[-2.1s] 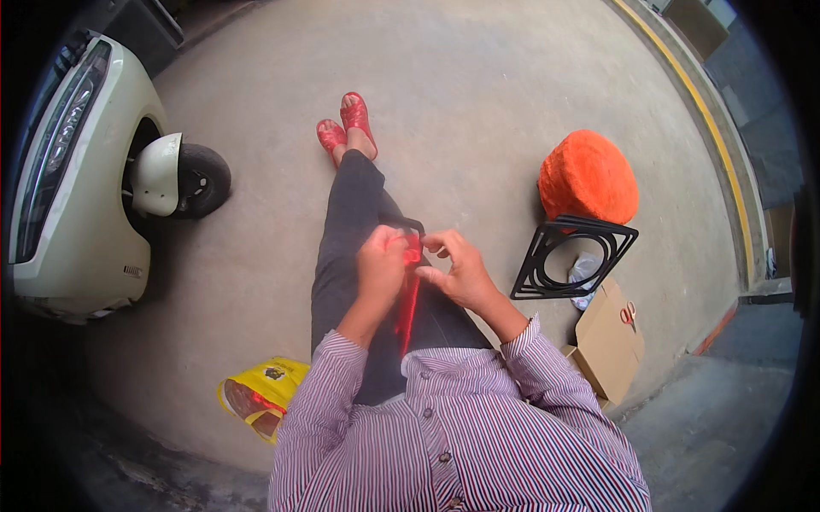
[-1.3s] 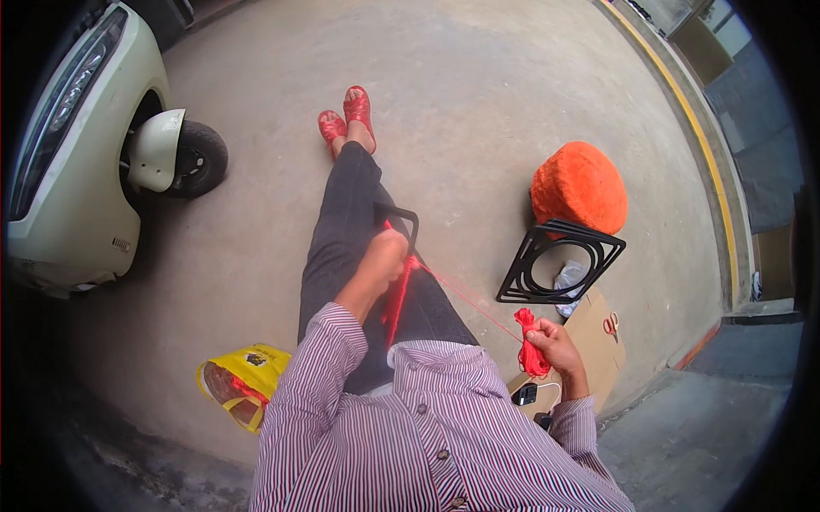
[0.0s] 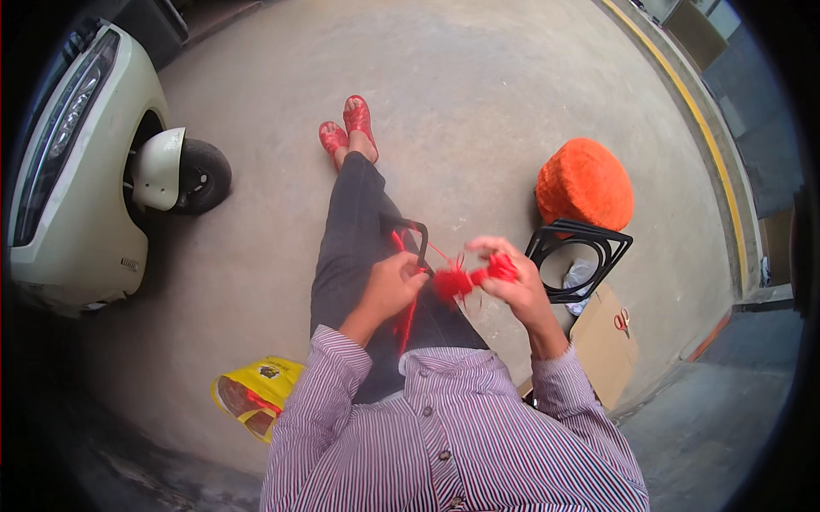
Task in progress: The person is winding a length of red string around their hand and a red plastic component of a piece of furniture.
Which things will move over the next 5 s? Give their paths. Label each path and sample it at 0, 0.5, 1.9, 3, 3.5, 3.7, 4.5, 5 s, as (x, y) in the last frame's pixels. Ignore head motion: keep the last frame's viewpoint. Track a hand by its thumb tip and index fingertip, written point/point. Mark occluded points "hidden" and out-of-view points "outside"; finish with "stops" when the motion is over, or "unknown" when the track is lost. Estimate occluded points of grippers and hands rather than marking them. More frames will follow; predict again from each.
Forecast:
bundle of red string: (474, 276) (571, 449) (531, 319) (460, 250) (534, 375) (467, 272) (495, 278) (491, 290)
left hand: (416, 271)/(412, 256) (421, 273)/(415, 260) (412, 253)/(408, 257) (412, 256)/(409, 239) (420, 268)/(414, 262) (403, 232)/(404, 236) (413, 237)/(411, 251) (443, 282)/(435, 266)
right hand: (480, 287)/(476, 271) (603, 449)/(574, 438) (533, 308)/(526, 308) (454, 258)/(468, 240) (534, 378)/(520, 352) (469, 289)/(478, 271) (507, 271)/(490, 255) (500, 279)/(485, 277)

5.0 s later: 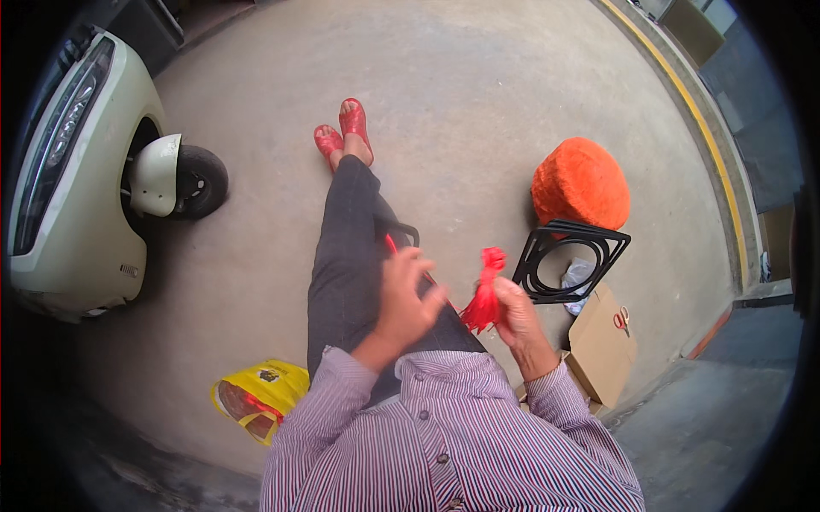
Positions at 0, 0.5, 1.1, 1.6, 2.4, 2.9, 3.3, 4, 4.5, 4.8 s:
bundle of red string: (487, 292) (378, 243) (437, 311) (477, 289) (460, 254) (521, 296) (414, 279) (412, 249) (472, 373) (550, 417)
left hand: (438, 285)/(430, 269) (392, 246)/(396, 238) (421, 274)/(416, 261) (410, 242)/(406, 238) (412, 235)/(410, 255) (412, 263)/(411, 263) (403, 265)/(415, 257) (404, 251)/(408, 243) (422, 273)/(417, 261) (423, 273)/(418, 259)
right hand: (496, 281)/(481, 279) (428, 251)/(423, 231) (451, 312)/(451, 301) (471, 301)/(482, 282) (460, 256)/(456, 246) (529, 276)/(517, 283) (457, 272)/(436, 267) (421, 260)/(422, 243) (493, 374)/(490, 361) (562, 436)/(539, 411)

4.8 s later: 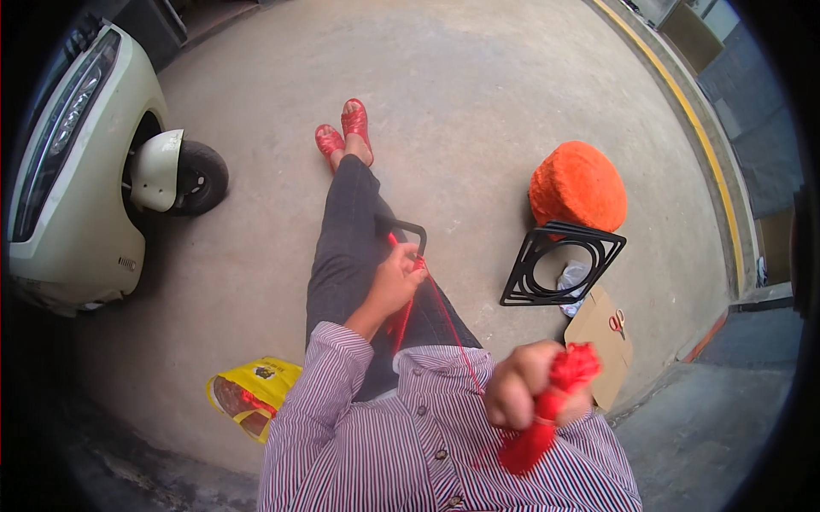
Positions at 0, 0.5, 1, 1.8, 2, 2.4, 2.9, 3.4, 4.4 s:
bundle of red string: (548, 407) (494, 286) (418, 255) (498, 296) (444, 289) (410, 245) (471, 349) (468, 271) (505, 296)
left hand: (422, 271)/(417, 258) (393, 220)/(404, 227) (402, 224)/(400, 237) (432, 278)/(421, 265) (445, 297)/(445, 278) (394, 243)/(399, 238) (422, 268)/(418, 259) (404, 227)/(401, 228) (410, 248)/(411, 248)
right hand: (561, 425)/(538, 401) (483, 291)/(481, 269) (425, 253)/(428, 235) (506, 280)/(487, 291) (456, 280)/(436, 292) (422, 256)/(419, 233) (501, 323)/(486, 315) (476, 280)/(474, 261) (503, 286)/(493, 279)

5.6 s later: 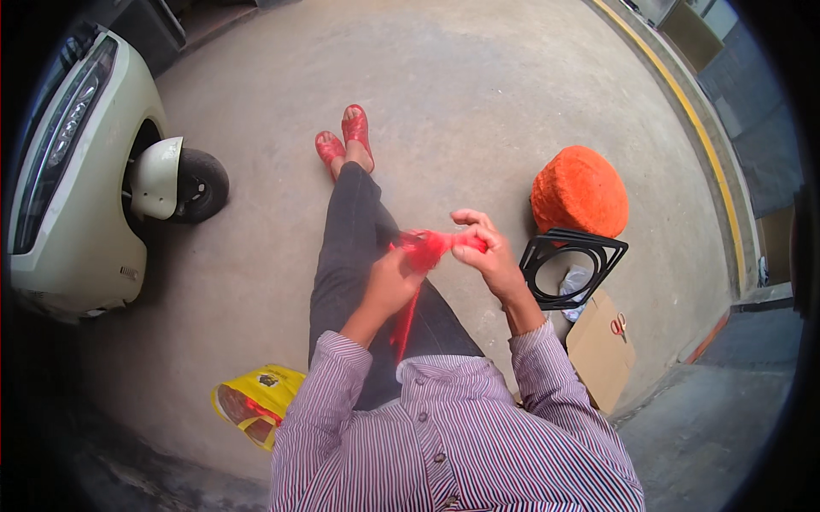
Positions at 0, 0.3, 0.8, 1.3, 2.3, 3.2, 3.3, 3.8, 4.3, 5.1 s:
bundle of red string: (441, 244) (450, 369) (448, 263) (429, 248) (446, 301) (476, 358) (495, 413) (513, 364) (401, 249) (513, 286)
left hand: (420, 266)/(415, 250) (422, 273)/(417, 260) (398, 237)/(404, 246) (414, 232)/(417, 247) (446, 302)/(447, 286) (424, 274)/(420, 263) (425, 273)/(421, 261) (404, 240)/(405, 243) (393, 221)/(395, 237) (434, 275)/(427, 266)
right hand: (452, 252)/(455, 244) (451, 373)/(464, 353) (462, 265)/(458, 256) (432, 259)/(432, 240) (455, 293)/(435, 307) (526, 327)/(498, 313) (516, 388)/(485, 374) (517, 359)/(506, 345) (426, 257)/(425, 244) (520, 285)/(512, 279)

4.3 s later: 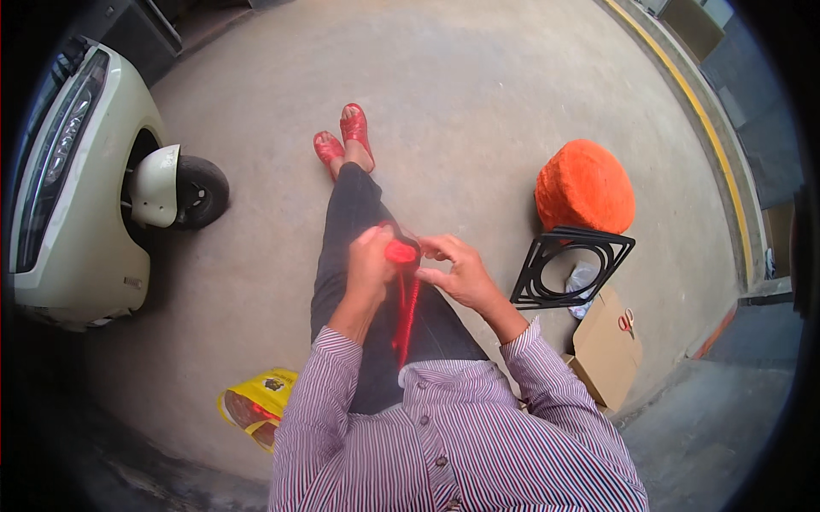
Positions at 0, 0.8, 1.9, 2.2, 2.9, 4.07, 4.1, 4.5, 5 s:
bundle of red string: (400, 252) (516, 288) (454, 328) (516, 369) (406, 254) (532, 249) (536, 254) (528, 280) (404, 259)
left hand: (390, 224)/(393, 241) (434, 279)/(427, 270) (429, 275)/(423, 260) (422, 273)/(414, 261) (389, 236)/(397, 246) (411, 247)/(415, 254) (412, 248)/(415, 255) (428, 274)/(421, 269) (392, 249)/(404, 248)
right hand: (425, 260)/(424, 247) (523, 287)/(515, 280) (483, 322)/(475, 311) (507, 379)/(478, 342) (425, 252)/(420, 242) (538, 218)/(521, 232) (537, 228)/(522, 244) (538, 263)/(520, 272) (457, 248)/(440, 243)

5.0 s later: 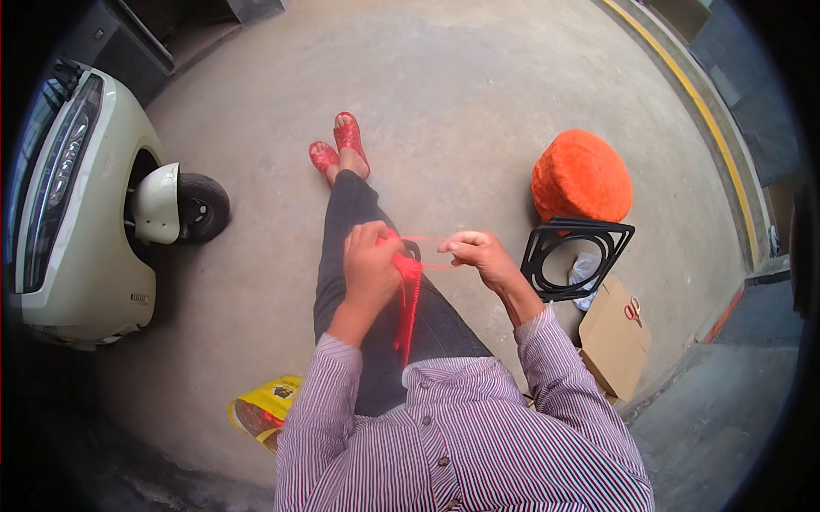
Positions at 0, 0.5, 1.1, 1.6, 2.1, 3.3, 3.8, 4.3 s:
bundle of red string: (401, 260) (449, 235) (439, 383) (477, 296) (411, 261) (417, 286) (429, 265) (449, 383)
left hand: (389, 251)/(401, 250) (423, 277)/(394, 257) (426, 293)/(402, 259) (418, 253)/(414, 256) (397, 238)/(401, 253) (410, 276)/(420, 270) (412, 275)/(408, 266) (430, 284)/(425, 276)
right hand: (452, 246)/(436, 243) (462, 241)/(463, 234) (435, 370)/(450, 357) (481, 316)/(476, 291) (430, 274)/(428, 253) (460, 270)/(445, 271) (439, 270)/(442, 258) (437, 380)/(423, 365)

